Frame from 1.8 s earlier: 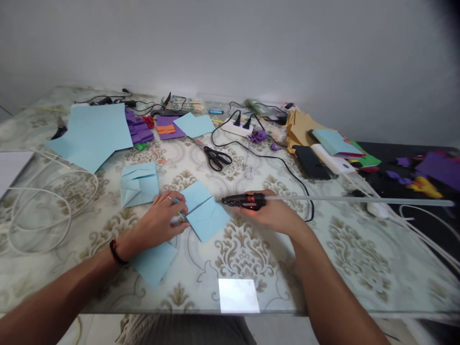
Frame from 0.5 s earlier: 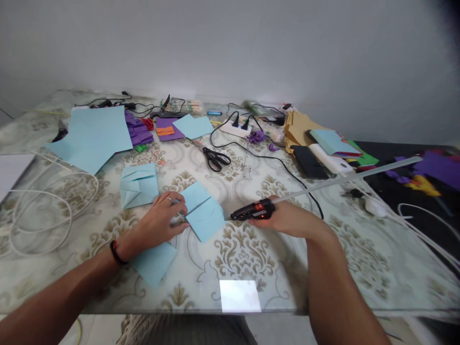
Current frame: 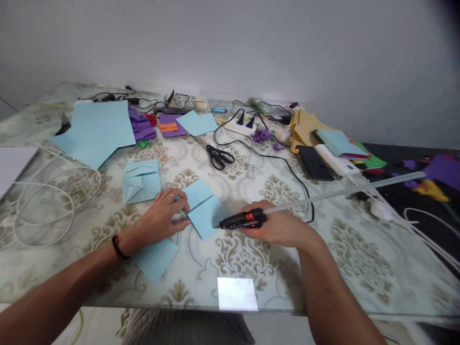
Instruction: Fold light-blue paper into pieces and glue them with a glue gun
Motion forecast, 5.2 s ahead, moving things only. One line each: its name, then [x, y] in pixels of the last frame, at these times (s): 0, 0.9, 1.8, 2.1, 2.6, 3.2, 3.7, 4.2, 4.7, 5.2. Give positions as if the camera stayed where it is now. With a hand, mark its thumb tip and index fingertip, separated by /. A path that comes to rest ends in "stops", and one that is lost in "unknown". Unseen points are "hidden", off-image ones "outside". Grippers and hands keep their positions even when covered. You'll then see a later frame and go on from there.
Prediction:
black hot glue gun: [246, 219] [226, 219] [228, 223] [232, 226] [238, 229] [239, 228] [243, 225] [252, 216] [260, 211] [239, 227]
right hand: [241, 231]/[250, 231] [213, 221]/[226, 227] [223, 227]/[229, 230] [229, 232]/[239, 234] [236, 238]/[242, 238] [231, 238]/[244, 237] [237, 234]/[250, 234] [246, 227]/[253, 228] [250, 222]/[259, 222] [232, 237]/[244, 235]

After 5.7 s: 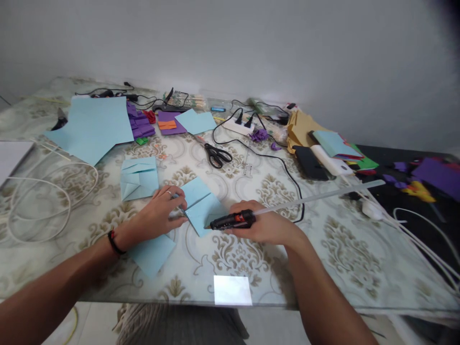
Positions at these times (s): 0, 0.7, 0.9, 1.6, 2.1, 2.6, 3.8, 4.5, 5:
black hot glue gun: [236, 220] [236, 221] [235, 221] [241, 207] [236, 209] [231, 213] [248, 209] [264, 187] [264, 189]
folded light-blue paper piece: [152, 253] [152, 253] [152, 253] [152, 253] [152, 253] [152, 253] [152, 253] [146, 257] [143, 296]
left hand: [184, 217]/[185, 211] [183, 216]/[184, 211] [183, 216]/[184, 211] [183, 216]/[185, 211] [184, 216]/[185, 211] [183, 216]/[185, 211] [183, 215]/[184, 211] [149, 245]/[160, 238] [155, 256]/[143, 265]
right hand: [228, 232]/[239, 230] [229, 233]/[238, 229] [229, 233]/[238, 230] [230, 215]/[237, 216] [224, 215]/[235, 218] [225, 218]/[233, 223] [237, 218]/[250, 219] [271, 197]/[264, 187] [277, 181]/[271, 178]

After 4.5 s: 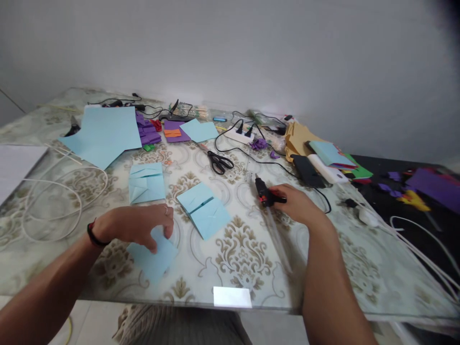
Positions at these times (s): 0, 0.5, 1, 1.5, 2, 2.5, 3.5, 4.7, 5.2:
folded light-blue paper piece: [203, 209] [203, 209] [203, 209] [203, 209] [203, 209] [203, 209] [199, 197] [196, 216] [187, 237]
folded light-blue paper piece: [154, 257] [160, 285] [222, 262] [217, 233] [212, 219] [211, 217] [211, 215] [200, 231] [194, 251]
left hand: [155, 247]/[166, 239] [168, 252]/[157, 259] [196, 242]/[202, 257] [191, 210]/[199, 209] [186, 211]/[199, 211] [204, 237]/[204, 209] [204, 231]/[206, 211] [200, 230]/[203, 199] [192, 240]/[192, 211]
right hand: [272, 202]/[265, 194] [278, 187]/[271, 184] [229, 258]/[223, 240] [228, 222]/[226, 212] [224, 209]/[223, 200] [220, 207]/[220, 200] [221, 206]/[219, 205] [210, 234]/[206, 216] [207, 231]/[202, 217]

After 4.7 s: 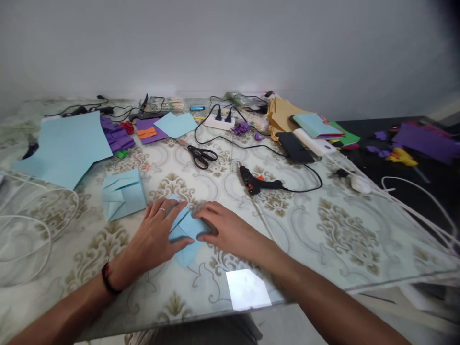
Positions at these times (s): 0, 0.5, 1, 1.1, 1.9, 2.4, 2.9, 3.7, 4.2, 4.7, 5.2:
folded light-blue paper piece: [183, 222] [173, 248] [181, 242] [182, 240] [174, 245] [178, 242] [176, 247] [180, 255] [177, 258] [177, 246] [182, 233]
folded light-blue paper piece: [188, 239] [183, 263] [178, 247] [179, 248] [175, 255] [178, 251] [179, 257] [186, 262] [180, 264] [181, 251] [186, 236]
left hand: [189, 236]/[187, 203] [183, 248]/[177, 218] [182, 230]/[168, 234] [182, 231]/[170, 240] [180, 234]/[178, 243] [181, 235]/[181, 243] [179, 236]/[179, 250] [187, 239]/[182, 248] [187, 235]/[191, 225] [181, 223]/[179, 209] [182, 226]/[176, 208]
right hand: [199, 239]/[193, 221] [195, 237]/[187, 223] [192, 225]/[202, 234] [193, 226]/[204, 235] [191, 233]/[209, 241] [192, 232]/[209, 238] [197, 221]/[214, 238] [191, 235]/[199, 239] [187, 234]/[201, 241] [193, 222]/[204, 235] [194, 220]/[206, 230]

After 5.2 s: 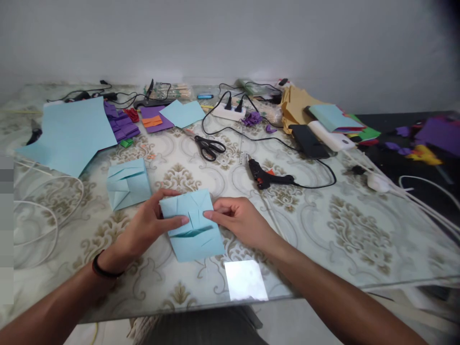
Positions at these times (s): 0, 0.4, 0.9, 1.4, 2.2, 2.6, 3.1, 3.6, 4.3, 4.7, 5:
folded light-blue paper piece: [192, 225] [194, 226] [193, 237] [194, 243] [185, 258] [187, 263] [186, 266] [182, 268] [187, 261] [200, 268] [203, 268]
folded light-blue paper piece: [193, 228] [195, 229] [193, 240] [194, 246] [184, 261] [187, 266] [185, 269] [182, 270] [187, 264] [200, 271] [203, 270]
left hand: [189, 218]/[183, 199] [190, 222]/[191, 216] [196, 234]/[196, 228] [195, 236]/[198, 234] [193, 235]/[181, 242] [196, 231]/[183, 239] [192, 229]/[192, 238] [193, 230]/[195, 237] [187, 222]/[188, 229] [194, 230]/[192, 235] [192, 234]/[190, 236]
right hand: [202, 212]/[214, 223] [199, 220]/[202, 224] [193, 234]/[200, 236] [194, 230]/[196, 233] [193, 224]/[210, 235] [193, 230]/[201, 234] [197, 232]/[201, 232] [199, 236]/[200, 233] [196, 227]/[203, 228] [195, 234]/[199, 234] [198, 236]/[199, 235]

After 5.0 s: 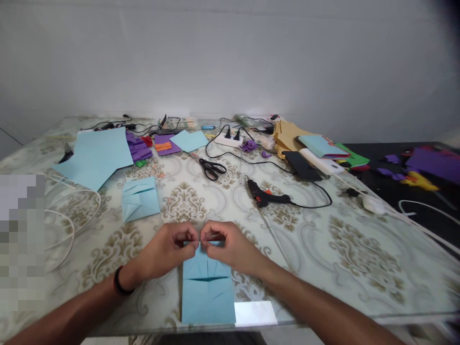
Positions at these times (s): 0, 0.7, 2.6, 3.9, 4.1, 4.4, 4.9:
folded light-blue paper piece: [207, 279] [210, 277] [192, 240] [198, 242] [198, 241] [206, 239] [202, 233]
folded light-blue paper piece: [207, 281] [210, 279] [192, 243] [198, 245] [198, 244] [206, 241] [202, 236]
left hand: [197, 244]/[195, 247] [199, 240]/[194, 250] [188, 220]/[185, 208] [194, 233]/[199, 209] [194, 232]/[200, 211] [193, 232]/[204, 220] [188, 226]/[185, 217]
right hand: [202, 246]/[203, 245] [201, 241]/[204, 242] [201, 237]/[202, 236] [197, 232]/[194, 227] [200, 229]/[200, 224] [209, 222]/[208, 220] [218, 215]/[215, 216]

